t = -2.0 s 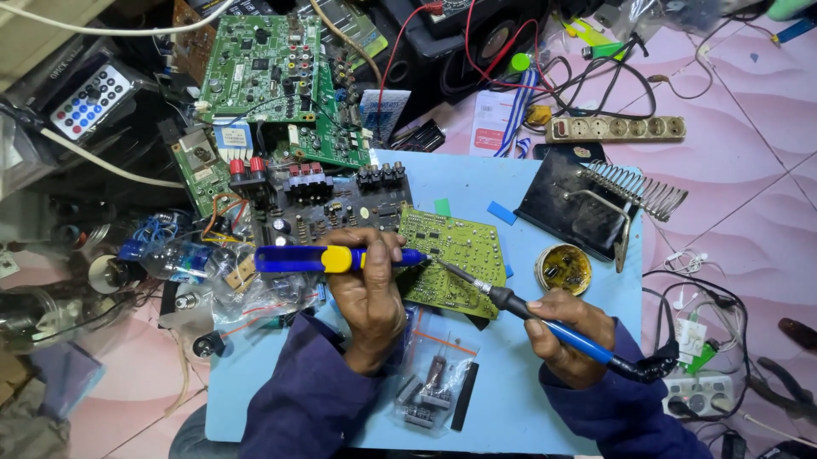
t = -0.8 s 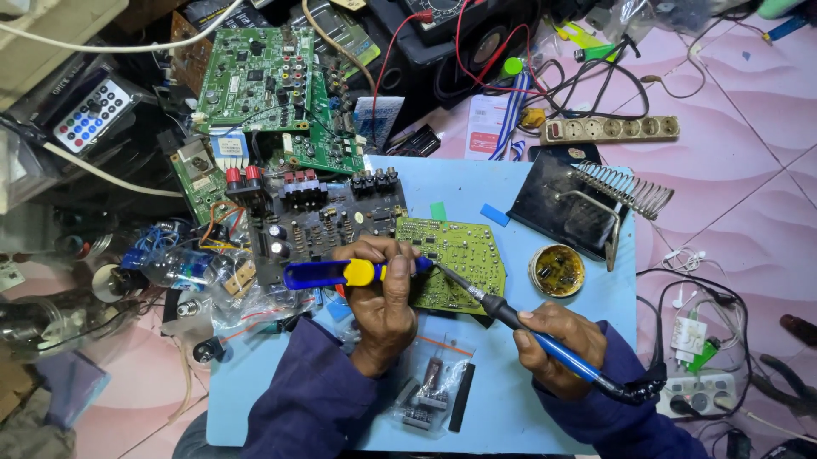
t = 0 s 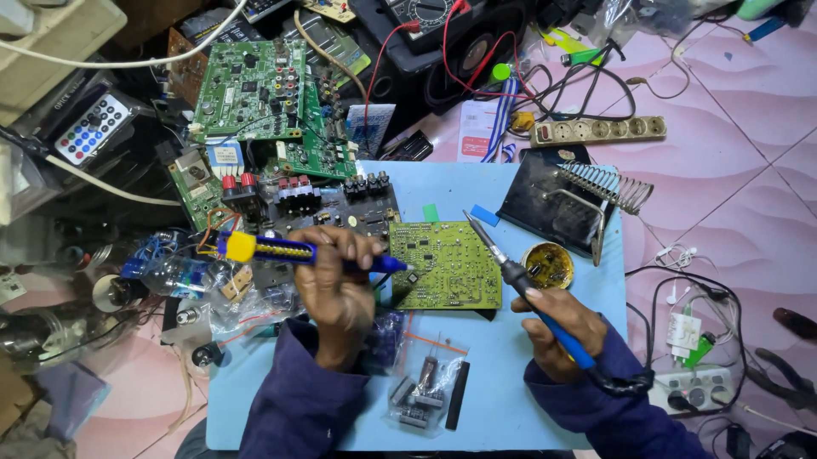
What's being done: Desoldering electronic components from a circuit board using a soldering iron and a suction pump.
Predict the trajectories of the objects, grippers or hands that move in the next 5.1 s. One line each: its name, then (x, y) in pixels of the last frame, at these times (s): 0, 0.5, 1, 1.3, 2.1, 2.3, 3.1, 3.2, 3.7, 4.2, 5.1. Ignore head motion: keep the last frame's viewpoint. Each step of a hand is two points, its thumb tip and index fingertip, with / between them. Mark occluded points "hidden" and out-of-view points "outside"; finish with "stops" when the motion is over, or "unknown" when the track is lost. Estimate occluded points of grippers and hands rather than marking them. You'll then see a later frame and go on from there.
blue and yellow desoldering pump: (319, 254) (278, 265) (336, 241) (391, 254) (373, 247) stops
blue-handled soldering iron: (540, 305) (515, 289) (515, 289) (515, 291) (550, 309) (547, 312) (538, 315) (537, 314) (537, 316) (535, 322) (525, 326)
left hand: (320, 244)/(324, 242) (258, 265)/(301, 274) (375, 241)/(360, 221) (409, 263)/(393, 230) (401, 253)/(384, 263) (403, 251)/(382, 262) (403, 252)/(385, 261) (403, 251)/(387, 259) (403, 251)/(384, 262) (399, 254)/(389, 256) (401, 252)/(382, 260)
right hand: (533, 318)/(525, 293) (493, 306)/(495, 278) (494, 308)/(493, 280) (502, 312)/(499, 284) (540, 321)/(556, 301) (541, 317)/(553, 306) (528, 316)/(539, 308) (530, 320)/(541, 310) (526, 318)/(538, 308) (524, 327)/(532, 314) (513, 337)/(517, 322)

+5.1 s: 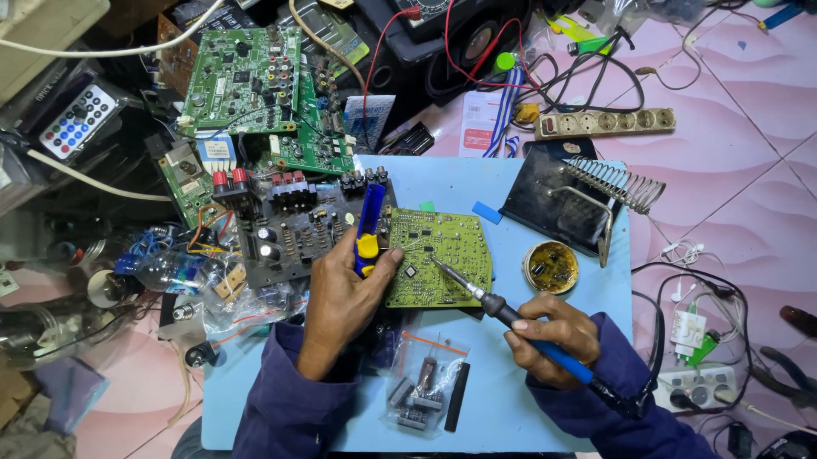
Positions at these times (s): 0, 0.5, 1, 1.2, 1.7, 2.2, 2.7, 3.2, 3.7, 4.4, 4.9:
blue and yellow desoldering pump: (368, 247) (368, 247) (368, 247) (369, 249) (372, 259) (368, 267) (366, 275) (311, 239) (313, 237) (341, 229) (351, 229)
blue-handled soldering iron: (526, 329) (527, 329) (528, 331) (524, 331) (513, 348) (507, 349) (502, 352) (497, 356) (488, 365) stops
left hand: (398, 251)/(379, 260) (398, 251)/(377, 262) (398, 251)/(377, 262) (397, 253)/(379, 263) (394, 271)/(364, 278) (384, 282)/(357, 290) (365, 296)/(353, 271) (346, 249)/(335, 232) (337, 235)/(326, 228) (365, 225)/(356, 218) (382, 229)/(373, 222)
right hand: (513, 340)/(517, 325) (516, 341)/(521, 325) (517, 337)/(523, 324) (513, 336)/(518, 324) (501, 356)/(507, 342) (493, 357)/(499, 344) (492, 359)/(494, 345) (486, 364)/(489, 348) (471, 370)/(476, 355) stops

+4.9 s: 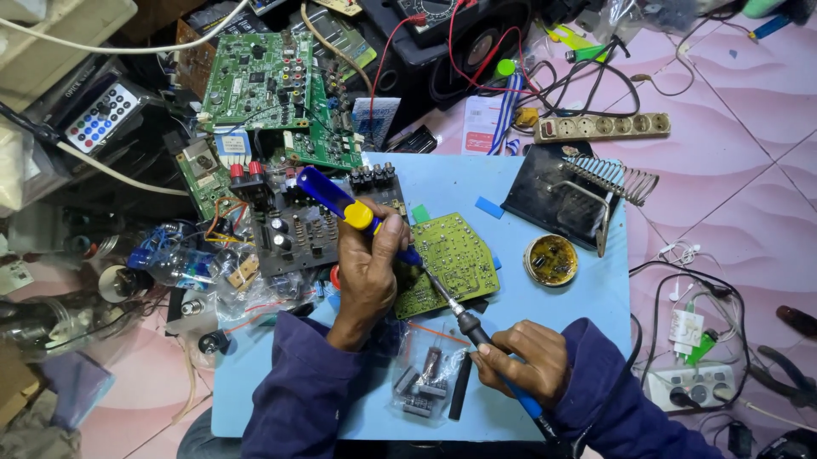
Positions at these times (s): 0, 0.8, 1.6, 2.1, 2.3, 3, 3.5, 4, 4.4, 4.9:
blue and yellow desoldering pump: (364, 221) (365, 224) (282, 245) (362, 231) (380, 237) (391, 239) stops
blue-handled soldering iron: (493, 354) (495, 354) (504, 353) (503, 349) (501, 349) (493, 359) (482, 364) (482, 364) (493, 359) (530, 313)
left hand: (394, 221)/(385, 215) (388, 220)/(379, 216) (278, 245)/(295, 245) (393, 230)/(390, 208) (401, 239)/(389, 245) (405, 248)/(396, 236) (403, 249)/(395, 234) (397, 251)/(391, 239) stops
right hand: (476, 361)/(480, 343) (477, 360)/(488, 341) (491, 361)/(498, 343) (490, 356)/(496, 339) (489, 356)/(495, 339) (480, 367)/(477, 353) (466, 367)/(465, 359) (464, 370)/(466, 364) (474, 362)/(480, 357) (521, 304)/(522, 306)

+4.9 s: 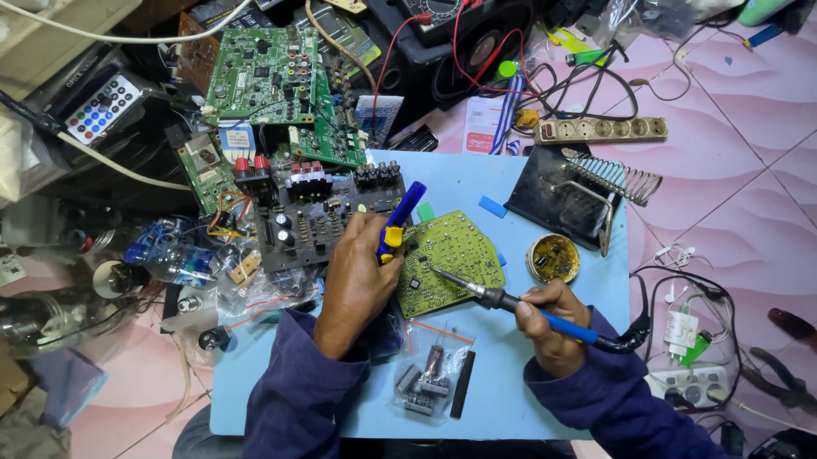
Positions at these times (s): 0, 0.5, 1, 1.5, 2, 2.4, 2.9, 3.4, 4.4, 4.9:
blue and yellow desoldering pump: (393, 236) (394, 236) (395, 237) (392, 236) (275, 240) (332, 256) (345, 256) (351, 259) (348, 265) (299, 280)
left hand: (398, 250)/(397, 234) (399, 251)/(397, 234) (400, 251)/(397, 234) (401, 248)/(398, 231) (302, 224)/(292, 222) (354, 242)/(345, 240) (368, 242)/(359, 242) (375, 243)/(366, 244) (368, 250)/(359, 252) (244, 278)/(311, 288)
right hand: (522, 302)/(523, 304) (528, 294)/(528, 296) (528, 291)/(530, 296) (527, 289)/(529, 293) (526, 285)/(528, 292) (524, 283)/(526, 291) (525, 284)/(527, 291) (526, 282)/(528, 291) (532, 282)/(534, 291) (540, 286)/(540, 296)

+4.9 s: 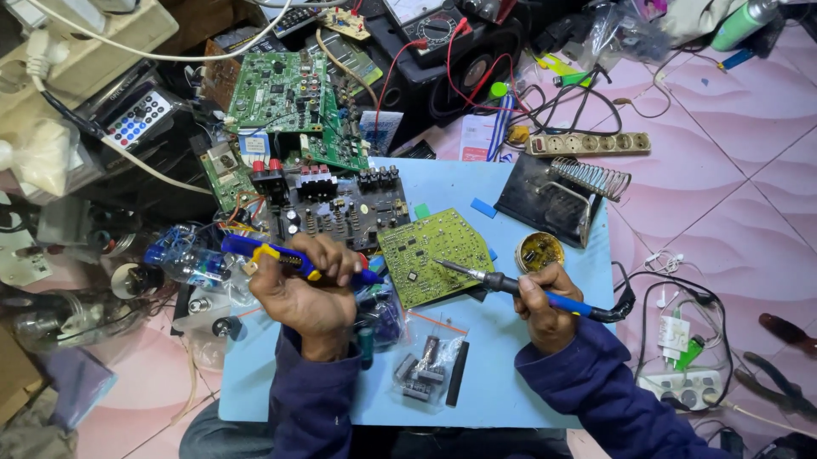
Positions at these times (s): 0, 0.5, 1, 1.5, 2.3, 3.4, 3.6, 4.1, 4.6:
blue and yellow desoldering pump: (304, 261) (336, 232) (375, 229) (385, 229) (388, 229) (386, 230) (384, 230) (317, 236) (344, 243)
blue-handled soldering iron: (527, 291) (521, 295) (493, 327) (482, 338) (478, 337) (510, 304) stops
left hand: (256, 257)/(314, 269) (373, 223)/(360, 206) (400, 236)/(388, 223) (403, 237)/(390, 234) (400, 241)/(392, 232) (397, 246)/(391, 230) (404, 243)/(392, 224) (327, 222)/(326, 224) (365, 231)/(352, 231)
right hand: (525, 278)/(526, 288) (513, 280)/(514, 289) (482, 328)/(486, 317) (469, 342)/(468, 328) (463, 349)/(466, 334) (504, 295)/(504, 296) stops

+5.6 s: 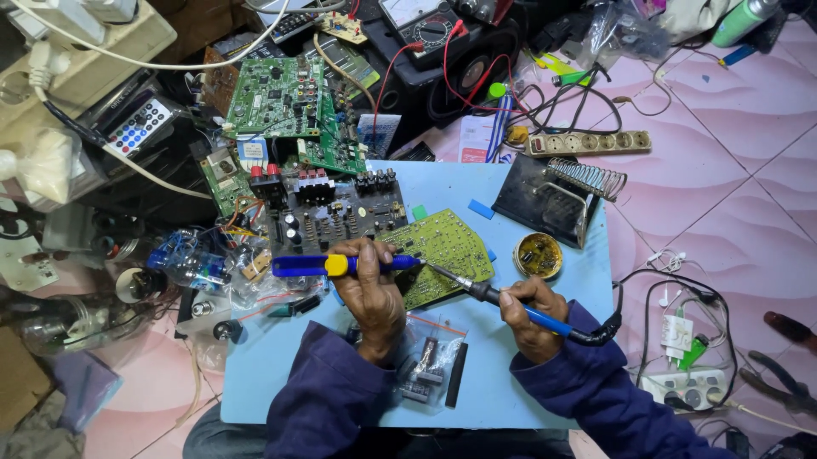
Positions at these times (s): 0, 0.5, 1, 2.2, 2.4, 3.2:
blue and yellow desoldering pump: (347, 265) (351, 265) (340, 258) (311, 261) (307, 253) (318, 239)
blue-handled soldering iron: (512, 305) (512, 304) (528, 301) (704, 249) (670, 207) (661, 213)
left hand: (367, 249)/(358, 255) (368, 247)/(358, 255) (283, 256)/(346, 254) (311, 263)/(318, 260) (294, 246)/(319, 242) (338, 232)/(320, 222)
right hand: (508, 292)/(508, 299) (508, 289)/(509, 298) (517, 293)/(523, 287) (705, 224)/(704, 239) (696, 196)/(672, 193) (472, 325)/(481, 265)

